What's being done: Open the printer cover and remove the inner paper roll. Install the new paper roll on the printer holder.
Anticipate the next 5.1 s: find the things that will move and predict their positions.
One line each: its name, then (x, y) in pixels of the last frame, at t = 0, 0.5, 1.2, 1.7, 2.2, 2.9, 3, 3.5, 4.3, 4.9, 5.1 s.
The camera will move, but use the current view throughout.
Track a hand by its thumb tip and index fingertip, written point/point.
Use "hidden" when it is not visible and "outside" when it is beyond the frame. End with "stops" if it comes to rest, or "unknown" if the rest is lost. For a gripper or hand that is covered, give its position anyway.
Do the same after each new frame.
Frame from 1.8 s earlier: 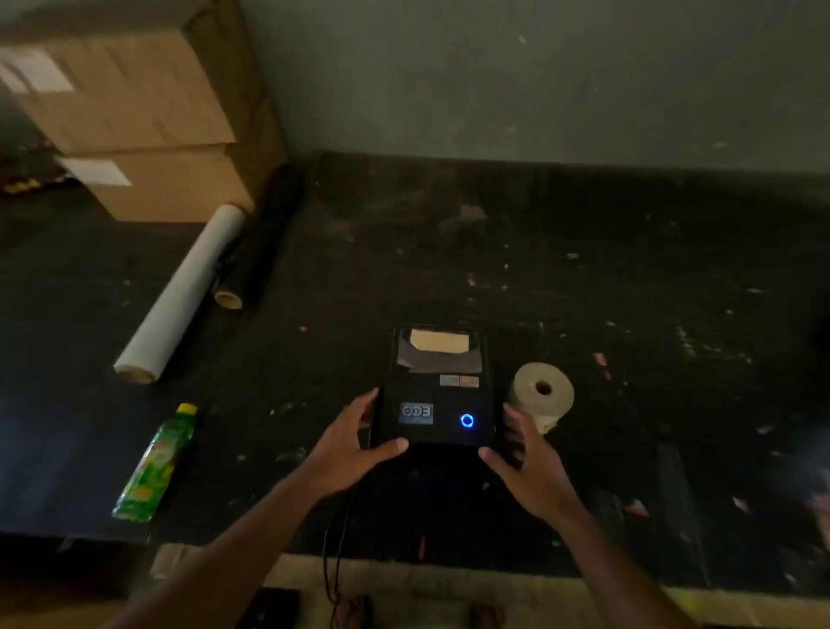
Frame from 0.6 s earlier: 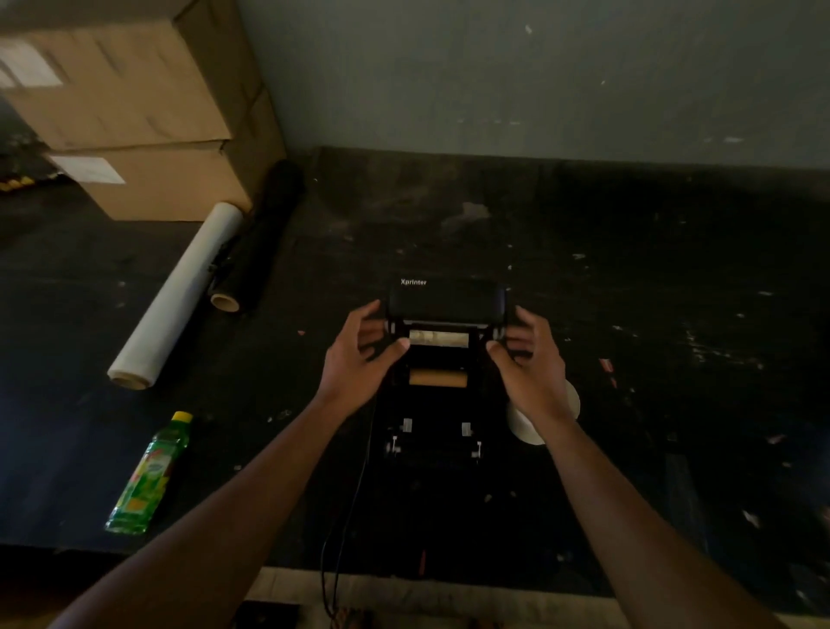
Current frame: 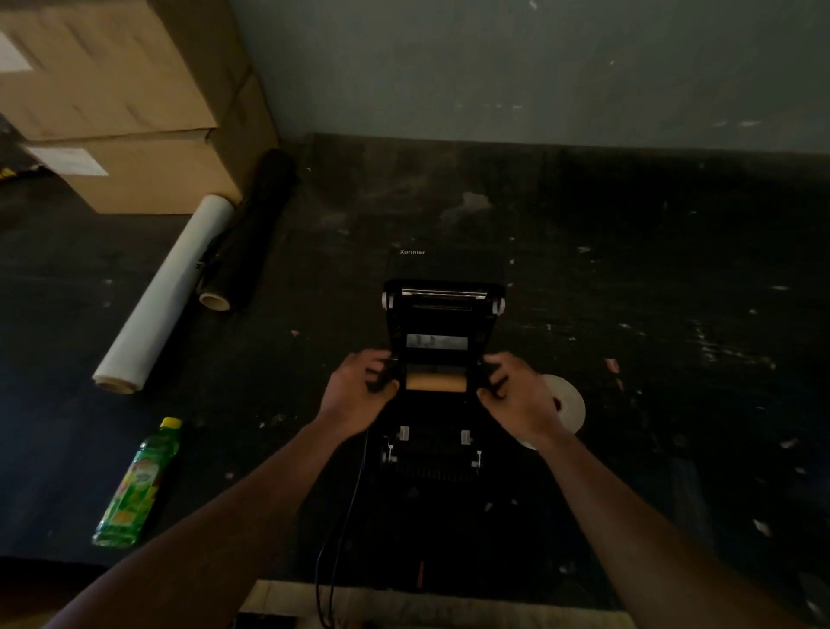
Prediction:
empty brown cardboard core: (436, 383) (434, 373) (487, 487) (553, 516) (644, 539) (589, 516) (588, 516) (583, 503) stops
black roll holder spindle: hidden (434, 374) (478, 485) (522, 501) (554, 490) (539, 505) (539, 505) (539, 505) (539, 505) (539, 505) (532, 492)
white paper roll: (554, 409) (554, 409) (554, 409) (554, 409) (554, 409) (554, 410) (547, 409) (555, 410) (526, 437) (485, 442) (457, 447)
small yellow tape piece: hidden hidden hidden hidden hidden hidden hidden (578, 427) (604, 508) (595, 507) (592, 506)
left hand: (395, 386)/(389, 352) (403, 371)/(407, 353) (454, 480)/(445, 465) (522, 503)/(511, 485) (534, 478)/(527, 463) (586, 444)/(561, 405) (584, 439)/(551, 396) (578, 403)/(547, 405) (527, 432)/(508, 446) (467, 444)/(458, 444) (436, 448)/(430, 439)
right hand: (480, 394)/(485, 358) (469, 383)/(466, 368) (570, 497)/(574, 493) (590, 506)/(588, 491) (655, 566)/(654, 539) (601, 537)/(605, 516) (599, 536)/(604, 517) (617, 485)/(635, 466) (610, 507)/(617, 510) (568, 506)/(576, 473) (543, 489)/(517, 460)

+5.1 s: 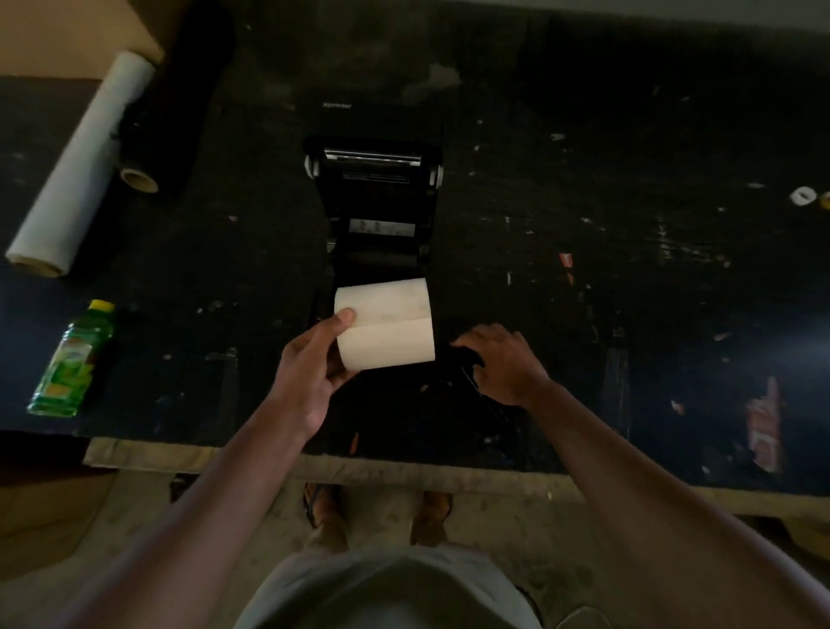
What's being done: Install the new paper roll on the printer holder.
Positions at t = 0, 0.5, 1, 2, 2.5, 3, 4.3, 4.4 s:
black roll holder spindle: (467, 376) (462, 326) (463, 312) (504, 295) (523, 287) (590, 294) hidden hidden
black holder end plate: hidden hidden hidden hidden hidden hidden (517, 302) (498, 308)
white paper roll: (384, 324) (347, 324) (367, 328) (439, 331) (571, 307) (633, 322) (563, 332) (544, 328)
left hand: (349, 317)/(353, 314) (284, 322)/(309, 316) (314, 321)/(328, 318) (409, 323)/(400, 317) (505, 258)/(509, 275) (548, 384)/(544, 354) (509, 306)/(518, 288) (491, 312)/(501, 287)
right hand: (475, 371)/(453, 345) (505, 303)/(500, 289) (510, 305)/(513, 289) (476, 327)/(483, 327) (618, 307)/(610, 309) (688, 322)/(664, 326) (609, 328)/(597, 337) (584, 324)/(577, 334)

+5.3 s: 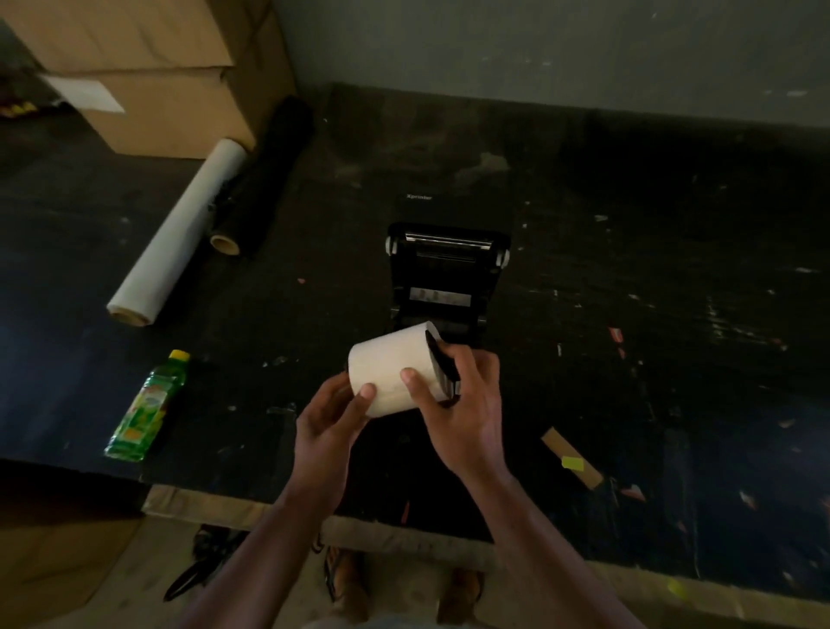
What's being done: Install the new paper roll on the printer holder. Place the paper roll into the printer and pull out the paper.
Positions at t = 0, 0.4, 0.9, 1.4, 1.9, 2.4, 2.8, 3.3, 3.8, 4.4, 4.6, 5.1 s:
white paper roll: (397, 371) (432, 331) (435, 323) (438, 332) (436, 332) (437, 335) stops
left hand: (364, 392)/(367, 372) (405, 345)/(388, 319) (411, 334)/(396, 309) (414, 346)/(400, 321) (413, 340)/(399, 334) (409, 353)/(405, 356) (410, 365)/(403, 363) (411, 375)/(387, 365) (421, 399)/(417, 388) (417, 418)/(423, 405) (410, 412)/(423, 397) (407, 425)/(419, 418)
right hand: (407, 377)/(438, 345) (447, 342)/(472, 328) (445, 330)/(472, 320) (448, 341)/(471, 334) (458, 347)/(465, 342) (460, 364)/(465, 364) (457, 372)/(462, 369) (447, 388)/(446, 377) (432, 402)/(431, 391) (433, 414)/(437, 413) (440, 409)/(435, 407) (451, 433)/(442, 425)

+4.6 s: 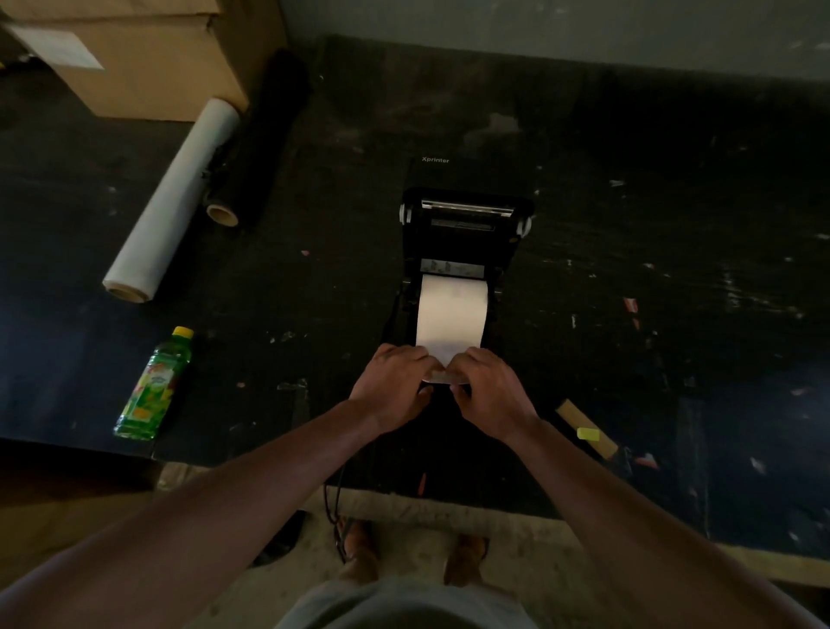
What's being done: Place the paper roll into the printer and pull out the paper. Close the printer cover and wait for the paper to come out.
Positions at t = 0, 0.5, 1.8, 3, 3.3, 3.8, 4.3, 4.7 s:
black printer cover: (467, 210) (467, 210) (467, 238) (451, 326) stops
left hand: (427, 387)/(439, 372) (424, 400)/(436, 393) (409, 235)/(403, 224) (400, 372)/(388, 333) stops
right hand: (457, 383)/(452, 381) (469, 407)/(460, 399) (526, 235)/(529, 229) (496, 386)/(516, 349) stops

